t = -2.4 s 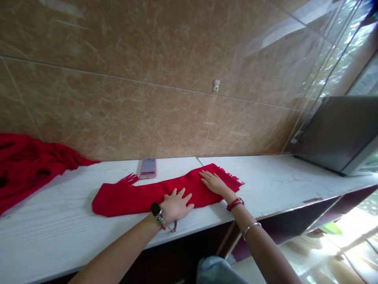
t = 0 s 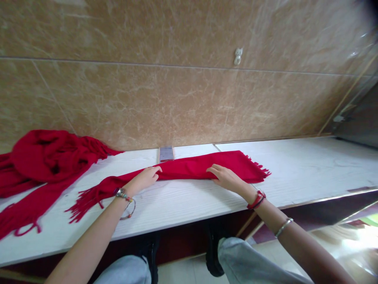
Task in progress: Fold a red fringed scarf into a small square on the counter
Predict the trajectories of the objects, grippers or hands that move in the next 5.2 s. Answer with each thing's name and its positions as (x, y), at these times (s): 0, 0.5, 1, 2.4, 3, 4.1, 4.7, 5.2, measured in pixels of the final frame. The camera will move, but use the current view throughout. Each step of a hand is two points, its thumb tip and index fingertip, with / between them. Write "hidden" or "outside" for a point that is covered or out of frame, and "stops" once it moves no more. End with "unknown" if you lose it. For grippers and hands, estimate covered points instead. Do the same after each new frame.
red fringed scarf: (177, 169) (177, 167) (173, 169) (172, 173) (168, 175) (172, 175) (189, 175) (187, 176)
left hand: (156, 174)/(163, 174) (185, 188)/(187, 177) (194, 177)/(196, 180) (202, 188)/(206, 185) (205, 198)/(203, 184) (199, 201)/(193, 182) (134, 186)/(139, 185) (134, 180)/(138, 176)
right hand: (214, 178)/(206, 172) (217, 174)/(212, 173) (223, 174)/(218, 172) (226, 183)/(223, 184) (199, 169)/(195, 170) (193, 166)/(189, 163) (189, 174)/(186, 170) (189, 174)/(186, 170)

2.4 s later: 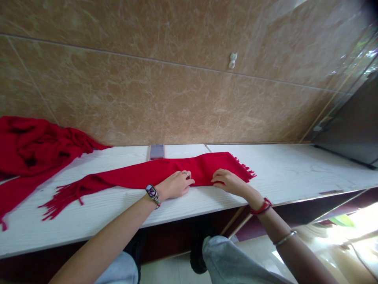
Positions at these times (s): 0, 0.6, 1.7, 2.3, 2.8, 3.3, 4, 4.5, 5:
red fringed scarf: (161, 171) (156, 173) (160, 173) (178, 174) stops
left hand: (190, 187)/(194, 184) (191, 197)/(191, 183) (185, 200)/(181, 181) (120, 183)/(125, 183) (121, 177)/(125, 173) unknown
right hand: (213, 183)/(210, 184) (188, 169)/(184, 170) (182, 165)/(179, 162) (178, 173)/(175, 169) stops

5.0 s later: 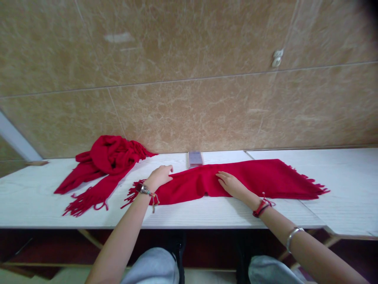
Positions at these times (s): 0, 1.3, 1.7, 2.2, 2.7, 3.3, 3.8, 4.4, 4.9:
red fringed scarf: (219, 180) (217, 179) (215, 180) (214, 181) (212, 180) (211, 180) (206, 180) stops
left hand: (169, 177)/(172, 174) (149, 170)/(151, 159) (180, 181)/(178, 173) (182, 181)/(179, 171) (197, 196)/(193, 179) (198, 191)/(194, 177) (197, 178)/(190, 169) unknown
right hand: (219, 179)/(215, 175) (219, 179)/(215, 175) (219, 179)/(215, 175) (218, 180)/(213, 173) (211, 190)/(205, 180) (225, 185)/(221, 178) (206, 180)/(204, 172) (219, 172)/(220, 163) (210, 182)/(210, 173)

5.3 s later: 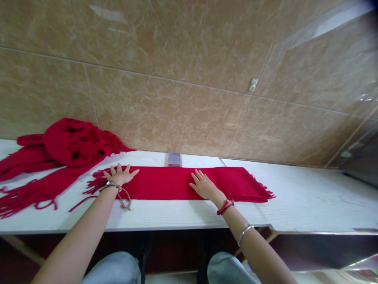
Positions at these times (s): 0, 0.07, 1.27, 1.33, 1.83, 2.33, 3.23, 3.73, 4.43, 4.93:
left hand: (141, 170)/(129, 165) (142, 170)/(131, 164) (171, 185)/(170, 172) (174, 192)/(174, 178) (166, 193)/(166, 179) (172, 189)/(168, 176) (202, 183)/(196, 172) unknown
right hand: (189, 184)/(190, 174) (185, 184)/(186, 173) (187, 182)/(187, 174) (187, 182)/(186, 176) (225, 181)/(220, 175) (231, 176)/(230, 170) (227, 173)/(225, 165) (241, 173)/(238, 170) (203, 200)/(199, 188) (192, 197)/(186, 195)

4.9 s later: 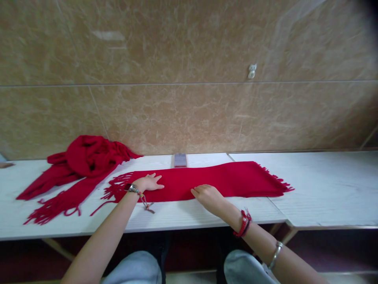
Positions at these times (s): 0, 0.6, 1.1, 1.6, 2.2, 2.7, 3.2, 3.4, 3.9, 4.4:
red fringed scarf: (194, 182) (192, 182) (192, 182) (192, 182) (190, 181) (190, 177) (232, 173) (238, 179) (233, 181) (232, 179)
left hand: (164, 187)/(161, 177) (188, 167)/(189, 166) (191, 171)/(190, 169) (189, 169)/(186, 170) (188, 168)/(184, 169) (190, 162)/(186, 164) (238, 140)/(234, 143) (257, 150)/(253, 151) (254, 156)/(249, 157) (224, 169)/(218, 170)
right hand: (199, 196)/(193, 195) (197, 195)/(197, 197) (195, 195)/(195, 198) (195, 195)/(195, 198) (190, 196)/(190, 198) (194, 191)/(193, 194) (274, 165)/(262, 162) (291, 179)/(277, 172) (288, 187)/(273, 176) (264, 175)/(258, 168)

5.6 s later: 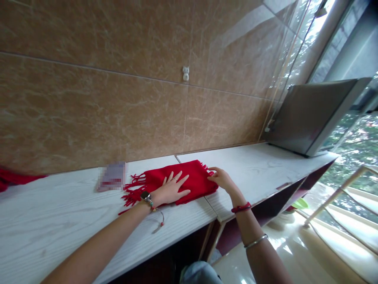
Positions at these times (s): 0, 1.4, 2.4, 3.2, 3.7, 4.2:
red fringed scarf: (174, 183) (173, 182) (174, 183) (175, 184) (175, 183) (183, 179)
left hand: (190, 192)/(188, 176) (182, 198)/(180, 178) (178, 195)/(175, 178) (149, 178)/(150, 177) (145, 176)/(151, 173) (158, 155)/(164, 155)
right hand: (209, 178)/(207, 171) (198, 184)/(196, 175) (197, 188)/(198, 178) (152, 202)/(148, 203) (152, 200)/(149, 201) (183, 173)/(179, 171)

